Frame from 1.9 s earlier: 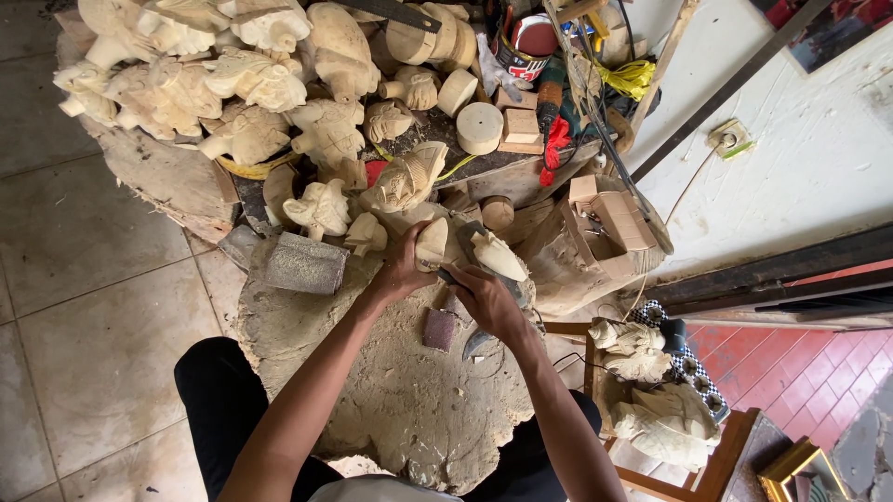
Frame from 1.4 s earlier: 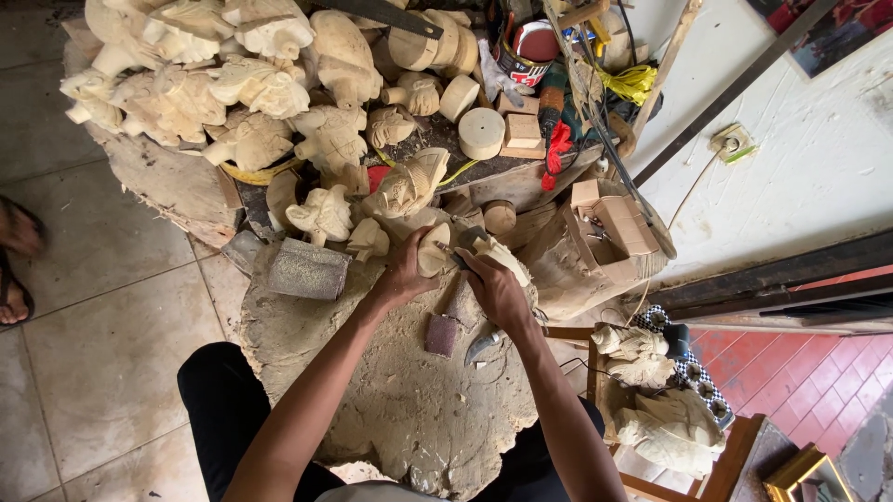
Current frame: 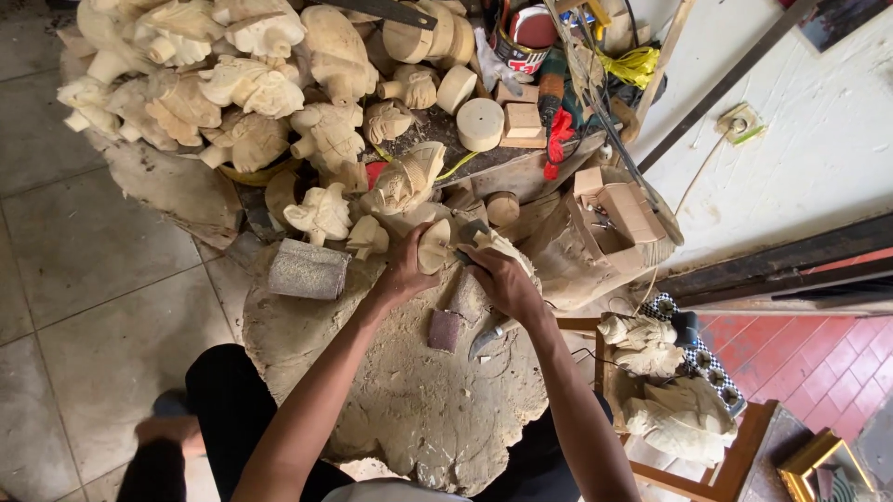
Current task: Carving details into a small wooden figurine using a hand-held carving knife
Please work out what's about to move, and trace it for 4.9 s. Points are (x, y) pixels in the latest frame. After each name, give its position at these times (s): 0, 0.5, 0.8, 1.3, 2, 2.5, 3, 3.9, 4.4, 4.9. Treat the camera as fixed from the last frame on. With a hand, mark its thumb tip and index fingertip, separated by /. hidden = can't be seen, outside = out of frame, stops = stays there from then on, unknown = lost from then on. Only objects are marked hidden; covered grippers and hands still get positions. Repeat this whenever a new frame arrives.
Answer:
right hand: (467, 269)/(462, 249) (463, 262)/(457, 242) (459, 263)/(453, 245) (462, 255)/(452, 238) (461, 260)/(450, 243) (467, 258)/(458, 241) (468, 260)/(459, 238) (466, 253)/(454, 230) (463, 260)/(450, 240) (463, 254)/(449, 226)

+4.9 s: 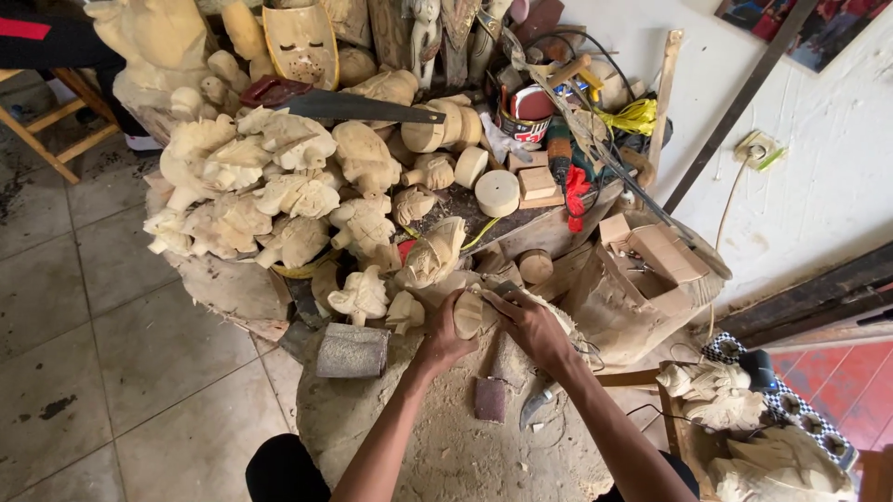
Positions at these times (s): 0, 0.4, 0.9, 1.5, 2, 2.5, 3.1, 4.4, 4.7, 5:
small pale wooden figurine: (469, 312) (468, 312) (466, 313) (466, 313) (467, 315) (469, 315) (467, 314) (463, 332) stops
dark-handled carving knife: (491, 305) (491, 308) (499, 322) (500, 322) (495, 317) (497, 319) (493, 324) (492, 331) (497, 336) (498, 337)
left hand: (475, 341)/(463, 293) (475, 341)/(463, 293) (474, 339)/(460, 293) (476, 340)/(461, 293) (474, 341)/(462, 294) (473, 340)/(462, 294) (474, 339)/(463, 291) (474, 351)/(455, 315) (474, 356)/(464, 317) (466, 364)/(468, 318)
right hand: (494, 316)/(477, 292) (494, 320)/(475, 291) (498, 333)/(486, 305) (500, 337)/(490, 307) (497, 329)/(485, 305) (498, 333)/(487, 310) (498, 340)/(484, 316) (499, 341)/(486, 320) (501, 351)/(489, 328) (502, 348)/(490, 325)

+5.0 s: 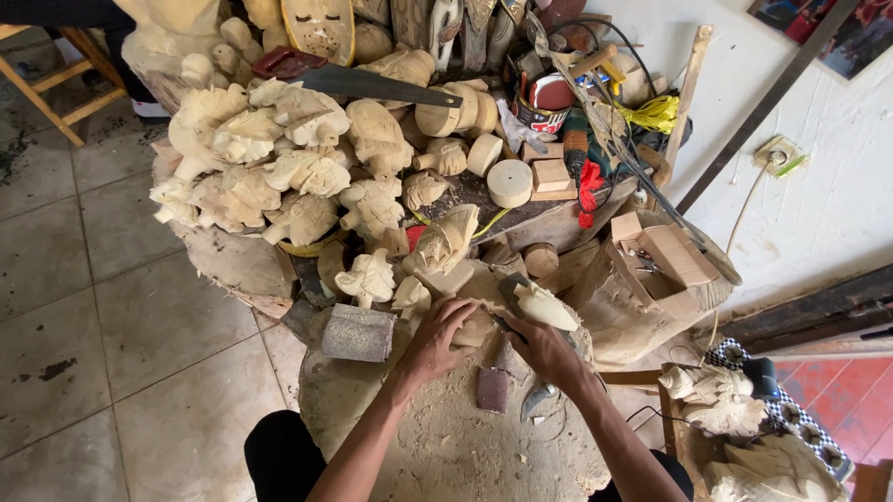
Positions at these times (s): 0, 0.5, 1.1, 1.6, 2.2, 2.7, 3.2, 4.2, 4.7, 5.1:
left hand: (471, 353)/(477, 307) (469, 355)/(470, 305) (487, 346)/(468, 301) (483, 349)/(463, 296) (486, 351)/(466, 297) (487, 349)/(468, 296) (484, 350)/(466, 297) (487, 350)/(461, 301) (487, 350)/(461, 300) (481, 340)/(463, 290)
right hand: (510, 339)/(499, 315) (516, 336)/(504, 312) (513, 339)/(504, 318) (508, 340)/(497, 317) (507, 338)/(495, 315) (501, 345)/(491, 320) (503, 342)/(493, 317) (520, 347)/(515, 327) (522, 341)/(515, 318) (514, 352)/(507, 324)

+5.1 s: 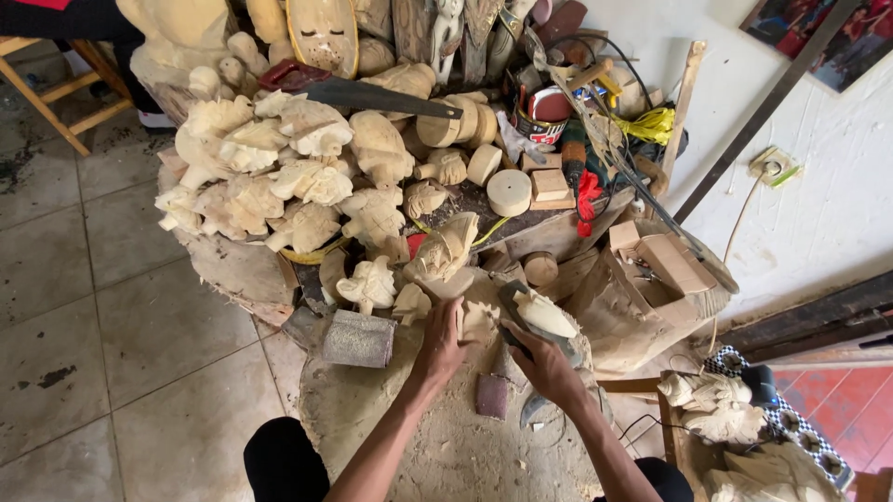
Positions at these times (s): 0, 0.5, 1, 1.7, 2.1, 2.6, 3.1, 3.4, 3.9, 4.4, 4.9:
right hand: (514, 357)/(506, 329) (499, 355)/(492, 321) (495, 351)/(486, 323) (503, 347)/(490, 318) (500, 342)/(495, 314) (500, 342)/(492, 315) (497, 345)/(488, 317) (501, 346)/(489, 319) (497, 351)/(485, 322) (504, 353)/(498, 319) (500, 353)/(495, 319)

